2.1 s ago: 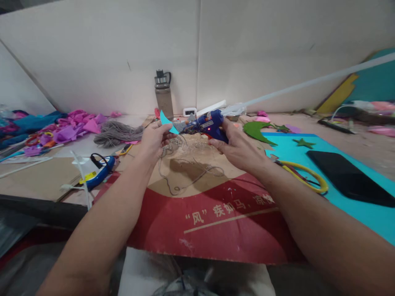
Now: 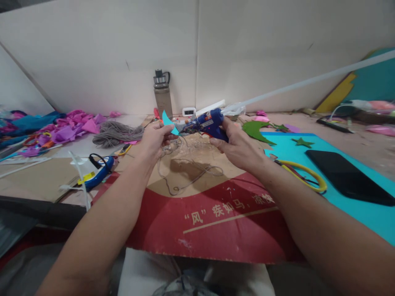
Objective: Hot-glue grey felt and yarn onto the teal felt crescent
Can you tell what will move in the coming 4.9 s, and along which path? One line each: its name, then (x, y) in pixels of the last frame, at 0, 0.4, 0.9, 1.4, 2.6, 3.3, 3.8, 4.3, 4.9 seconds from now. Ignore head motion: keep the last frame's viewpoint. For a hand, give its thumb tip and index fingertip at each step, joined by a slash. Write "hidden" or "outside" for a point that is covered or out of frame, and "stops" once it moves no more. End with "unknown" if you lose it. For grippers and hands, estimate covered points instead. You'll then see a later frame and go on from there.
grey felt crescent: (183, 128) (187, 132) (186, 131) (188, 133) (186, 131) (192, 134) (183, 128) stops

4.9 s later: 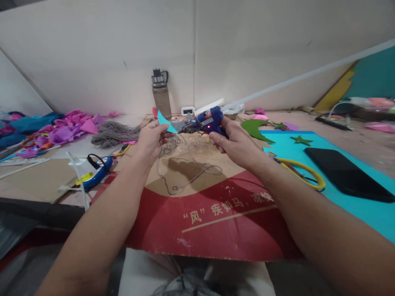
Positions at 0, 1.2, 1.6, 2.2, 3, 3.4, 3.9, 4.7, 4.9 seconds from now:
blue hot glue gun: (210, 120) (222, 135) (231, 139) (231, 139) hidden hidden hidden hidden hidden
teal felt crescent: (165, 122) (165, 121) (170, 123) (175, 126) (188, 131) (191, 130) (194, 131) (200, 129) (199, 129)
grey felt crescent: (178, 126) (185, 122) (190, 125) (194, 130) (202, 143) (204, 143) (206, 144) stops
grey yarn strand: (186, 150) (187, 149) (190, 151) (187, 161) (215, 164) stops
left hand: (171, 125)/(168, 126) (170, 123)/(167, 124) (175, 126)/(173, 127) (181, 129)/(177, 132) (196, 133)/(193, 137) (197, 130)/(195, 138) (198, 131)/(197, 140) (204, 146)/(203, 138) (203, 146)/(202, 139)
right hand: (210, 132)/(206, 126) (222, 135)/(226, 138) (195, 141)/(200, 139) (196, 142)/(194, 144) (198, 137)/(198, 138) (199, 136)/(201, 137) (201, 135)/(203, 136) (204, 135)/(207, 137) (204, 135)/(207, 137)

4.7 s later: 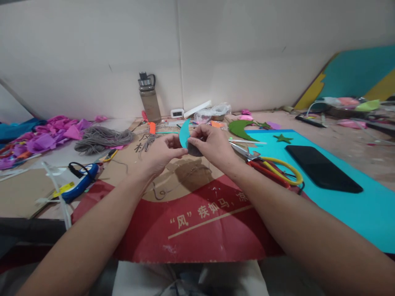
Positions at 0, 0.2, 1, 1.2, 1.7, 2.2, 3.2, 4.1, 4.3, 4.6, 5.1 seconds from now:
teal felt crescent: (185, 133) (184, 133) (186, 132) (187, 132) (190, 131) (190, 131) (199, 126) (195, 129) stops
grey yarn strand: (201, 169) (201, 169) (203, 169) (204, 169) (205, 169) (205, 168) (216, 164) (210, 170) stops
left hand: (189, 150)/(189, 142) (189, 150)/(188, 143) (187, 151)/(188, 150) (189, 150)/(190, 149) (193, 145)/(194, 146) (191, 147)/(191, 146) (185, 139)/(190, 137) (186, 138)/(187, 145) (189, 143)/(187, 146) stops
right hand: (190, 139)/(192, 141) (190, 139)/(192, 141) (190, 139)/(195, 140) (191, 139)/(196, 139) (193, 138)/(200, 138) (191, 139)/(199, 139) (196, 133)/(204, 141) (193, 134)/(204, 141) (192, 134)/(203, 141) stops

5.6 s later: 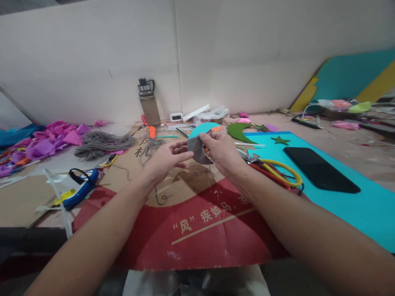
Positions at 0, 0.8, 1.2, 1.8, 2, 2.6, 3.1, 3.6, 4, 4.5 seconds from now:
grey felt crescent: (197, 151) (197, 151) (197, 150) (197, 151) (196, 150) (196, 151) (194, 150) (196, 144) (184, 140) (186, 143)
grey yarn strand: (210, 170) (210, 171) (210, 170) (210, 171) (209, 171) (209, 171) (204, 170) (206, 166) (202, 164) (205, 162)
left hand: (194, 153)/(193, 144) (181, 148)/(176, 147) (179, 148)/(169, 149) (172, 140)/(156, 145) (170, 136)/(155, 143) (173, 136)/(160, 144) (193, 140)/(194, 139) (198, 131)/(197, 134) (185, 129)/(184, 133) (193, 133)/(190, 134)
right hand: (199, 133)/(205, 141) (199, 131)/(208, 140) (200, 132)/(208, 139) (200, 132)/(209, 139) (200, 132)/(209, 139) (200, 132)/(206, 139) (200, 131)/(203, 140) (203, 129)/(205, 137) (194, 135)/(193, 136) (197, 134)/(195, 134)

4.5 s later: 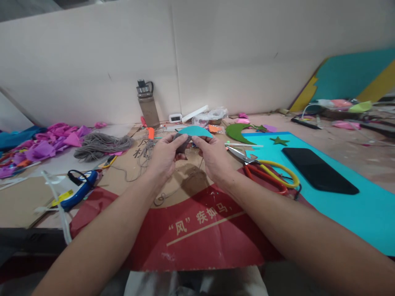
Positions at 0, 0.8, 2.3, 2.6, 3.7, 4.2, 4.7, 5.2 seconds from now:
teal felt crescent: (195, 131) (174, 133) (187, 144) (193, 139) (184, 155) (186, 154) (179, 157) (195, 151)
grey felt crescent: (183, 145) (154, 133) (174, 142) (180, 156) (183, 168) (184, 168) (187, 172) (188, 169)
grey yarn strand: (201, 164) (179, 149) (193, 165) (198, 168) (193, 165) (192, 157) (169, 195) (169, 195)
left hand: (189, 135)/(186, 136) (170, 134)/(167, 137) (183, 147)/(181, 136) (183, 143)/(181, 139) (189, 143)/(188, 143) (186, 142)/(182, 141) (183, 165)/(179, 161) (184, 166)/(183, 150)
right hand: (193, 136)/(191, 136) (184, 159)/(188, 161) (186, 154)/(187, 152) (187, 150)/(192, 150) (186, 140)/(182, 142) (192, 142)/(194, 148) (183, 157)/(185, 161) (188, 151)/(190, 142)

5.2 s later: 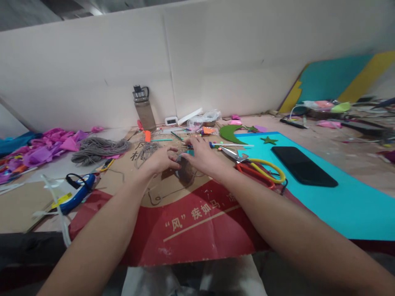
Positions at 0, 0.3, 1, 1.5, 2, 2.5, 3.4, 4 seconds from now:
teal felt crescent: (189, 152) (187, 149) (200, 139) (180, 138) (177, 137) (175, 141) (176, 146) (182, 154)
grey felt crescent: (184, 170) (178, 166) (180, 129) (159, 131) (156, 131) (154, 133) (157, 134) (168, 136)
grey yarn strand: (165, 196) (165, 196) (196, 163) (187, 170) (175, 167) (181, 152) (180, 148) (187, 138)
left hand: (180, 167)/(179, 152) (178, 160)/(181, 145) (187, 142)/(187, 150) (173, 134)/(170, 135) (170, 134)/(167, 135) (172, 135)/(167, 134) (176, 140)/(170, 138) (184, 147)/(181, 141)
right hand: (183, 153)/(185, 144) (181, 152)/(180, 145) (192, 133)/(192, 133) (180, 141)/(179, 145) (177, 161)/(181, 160) (181, 152)/(181, 155) (182, 149)/(181, 150) (190, 137)/(190, 138)

